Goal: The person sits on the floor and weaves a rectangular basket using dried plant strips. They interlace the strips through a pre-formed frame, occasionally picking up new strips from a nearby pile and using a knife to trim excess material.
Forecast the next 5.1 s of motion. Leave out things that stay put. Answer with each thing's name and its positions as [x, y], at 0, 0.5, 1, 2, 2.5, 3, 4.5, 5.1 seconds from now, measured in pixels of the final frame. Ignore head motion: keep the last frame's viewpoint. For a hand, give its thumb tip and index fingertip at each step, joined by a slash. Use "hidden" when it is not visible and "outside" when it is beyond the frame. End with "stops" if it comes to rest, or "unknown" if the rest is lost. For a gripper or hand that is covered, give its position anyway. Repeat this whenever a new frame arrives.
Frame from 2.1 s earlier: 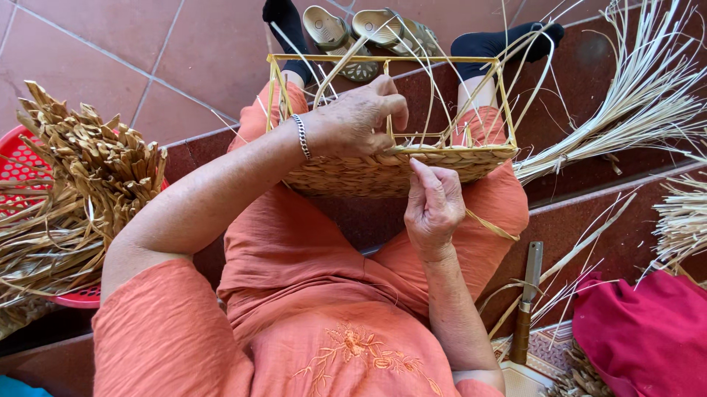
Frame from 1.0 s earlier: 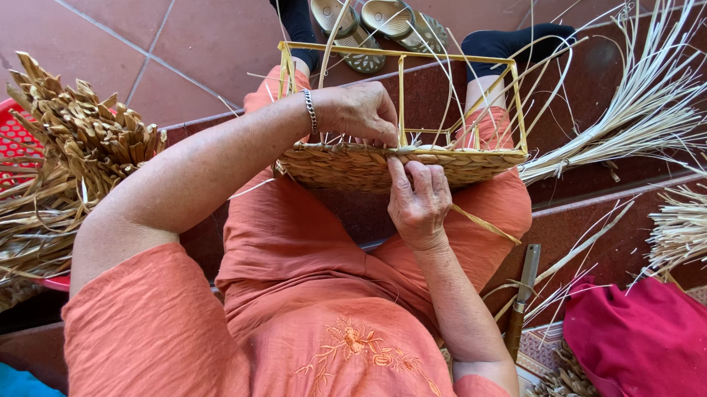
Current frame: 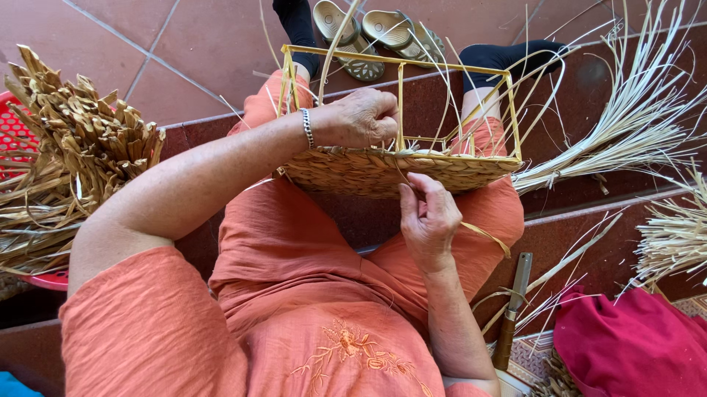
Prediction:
long tan dried plant strip: [470, 226] [457, 234] [536, 275] [388, 197] [342, 197] [354, 193] [415, 187] [385, 183]
left hand: [392, 126]/[388, 130] [399, 152]/[403, 148] [389, 166]/[390, 162] [402, 139]/[404, 134] [400, 144]/[402, 133] [404, 149]/[408, 138] [411, 153]/[419, 140] [398, 161]/[415, 116]
right hand: [402, 184]/[412, 174] [476, 254]/[474, 241] [573, 287]/[548, 278] [405, 159]/[412, 159] [406, 157]/[412, 145] [402, 166]/[409, 163] [406, 162]/[421, 163] [408, 172]/[413, 175]

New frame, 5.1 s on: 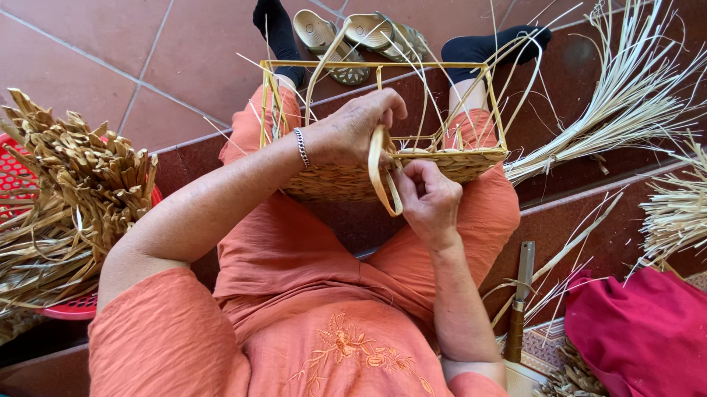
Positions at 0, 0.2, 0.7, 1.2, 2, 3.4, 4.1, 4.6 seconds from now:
long tan dried plant strip: [378, 185] [405, 186] [455, 231] [437, 214] [457, 262] [388, 173] [422, 158] [368, 166]
left hand: [389, 162]/[401, 116] [386, 160]/[386, 129] [383, 158]/[385, 156] [384, 159]/[384, 152] [386, 163]/[392, 153] [394, 142]/[401, 132] [400, 149]/[391, 141] [400, 155]/[403, 137]
right hand: [400, 172]/[405, 174] [419, 228]/[425, 232] [502, 289]/[503, 288] [421, 197]/[429, 195] [485, 294]/[475, 284] [413, 178]/[408, 158] [410, 173]/[412, 159] [405, 163]/[411, 162]

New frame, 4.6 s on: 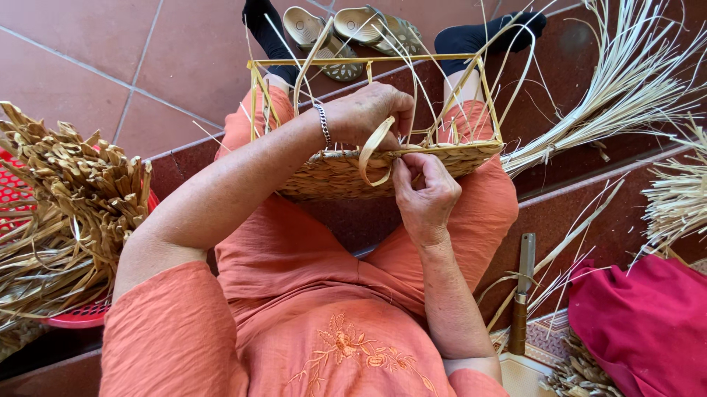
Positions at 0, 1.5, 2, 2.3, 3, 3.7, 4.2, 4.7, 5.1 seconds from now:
long tan dried plant strip: [363, 163] [374, 174] [361, 174] [366, 176] [399, 209] [404, 230] [404, 232] [428, 229] [457, 210]
left hand: [396, 151]/[398, 133] [392, 162]/[401, 127] [389, 153]/[404, 121] [385, 152]/[410, 121] [401, 146]/[405, 116] [392, 162]/[387, 146] [390, 158]/[387, 150] [409, 136]/[403, 133] [388, 143]/[385, 142]
right hand: [401, 160]/[407, 158] [407, 163]/[411, 164] [408, 159]/[412, 156] [419, 160]/[417, 160] [408, 259]/[409, 258] [403, 195]/[408, 180] [393, 204]/[394, 202] [436, 218]/[430, 208] [471, 221]/[464, 206]

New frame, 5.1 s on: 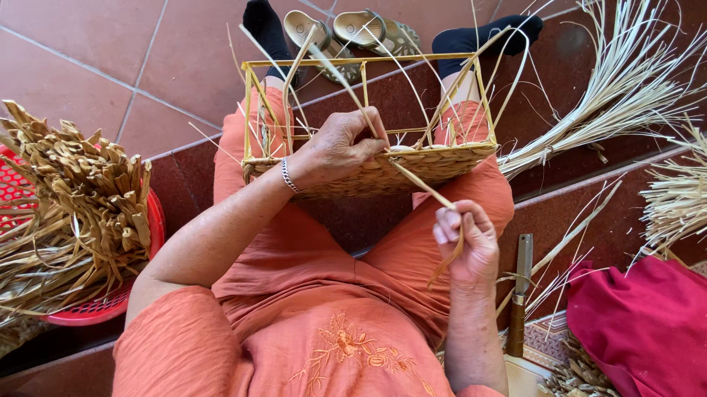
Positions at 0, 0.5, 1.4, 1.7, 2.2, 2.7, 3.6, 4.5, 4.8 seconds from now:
long tan dried plant strip: [454, 210] [501, 218] [358, 175] [378, 121] [409, 115] [406, 115] [411, 122] [426, 182] [453, 207]
left hand: [385, 143]/[381, 142] [371, 128]/[395, 107] [374, 126]/[372, 121] [398, 118]/[390, 108] [398, 144]/[400, 140] [400, 146]/[401, 142] [394, 154]/[396, 151] [380, 150]/[400, 144] [391, 165]/[394, 140]
right hand: [467, 221]/[461, 206] [516, 220]/[496, 218] [414, 174]/[415, 164] [410, 173]/[410, 155] [411, 175]/[409, 155] [412, 178]/[409, 155] [406, 165]/[416, 161] [466, 215]/[467, 215] [503, 250]/[506, 251]

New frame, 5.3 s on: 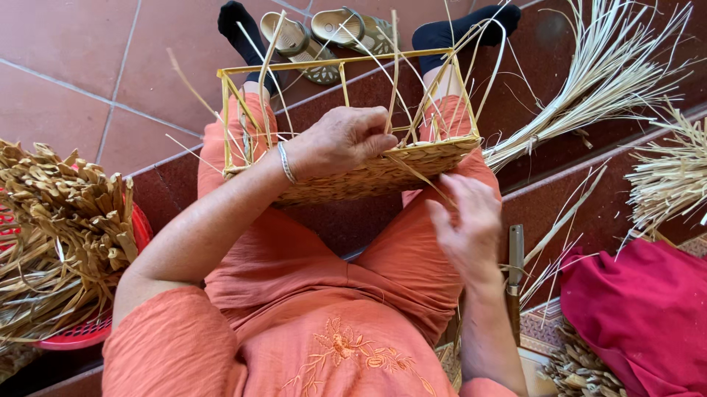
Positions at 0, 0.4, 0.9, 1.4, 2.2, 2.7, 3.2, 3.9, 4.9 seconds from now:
long tan dried plant strip: [436, 190] [444, 195] [394, 225] [448, 256] [429, 167] [423, 158] [417, 148] [434, 141] [424, 225]
left hand: [391, 145]/[376, 139] [379, 140]/[373, 139] [383, 150]/[385, 139] [375, 96]/[389, 94] [392, 128]/[388, 121] [385, 148]/[389, 142] [392, 146]/[391, 143] [386, 150]/[383, 144] [375, 165]/[387, 150]
right hand: [437, 202]/[452, 182] [410, 176]/[429, 189] [392, 234]/[398, 230] [456, 294]/[452, 270] [403, 168]/[405, 158] [403, 171]/[399, 156] [398, 160]/[403, 154] [391, 160]/[402, 156] [439, 274]/[448, 270]

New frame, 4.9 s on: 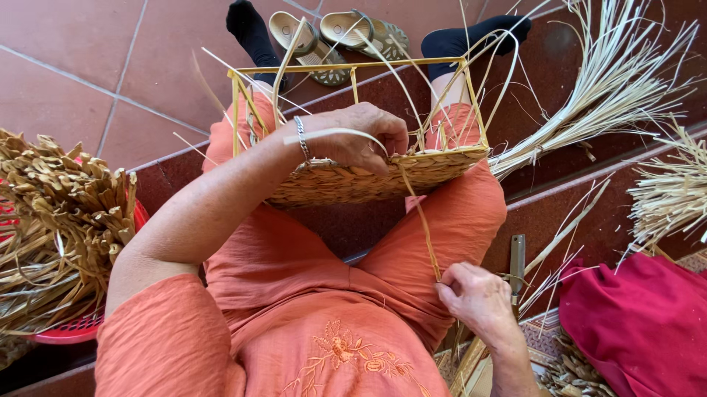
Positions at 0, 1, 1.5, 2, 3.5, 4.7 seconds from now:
long tan dried plant strip: [426, 232] [467, 202] [452, 219] [409, 224] [425, 130] [419, 187]
left hand: [381, 170]/[393, 156] [379, 160]/[402, 140] [396, 147]/[400, 135] [404, 164]/[423, 132] [399, 149]/[405, 144] [403, 144]/[408, 146]
right hand: [440, 281]/[448, 278] [479, 231]/[480, 209] [441, 220]/[448, 198] [426, 186]/[409, 215] [404, 163]/[413, 161] [440, 217]/[443, 222]

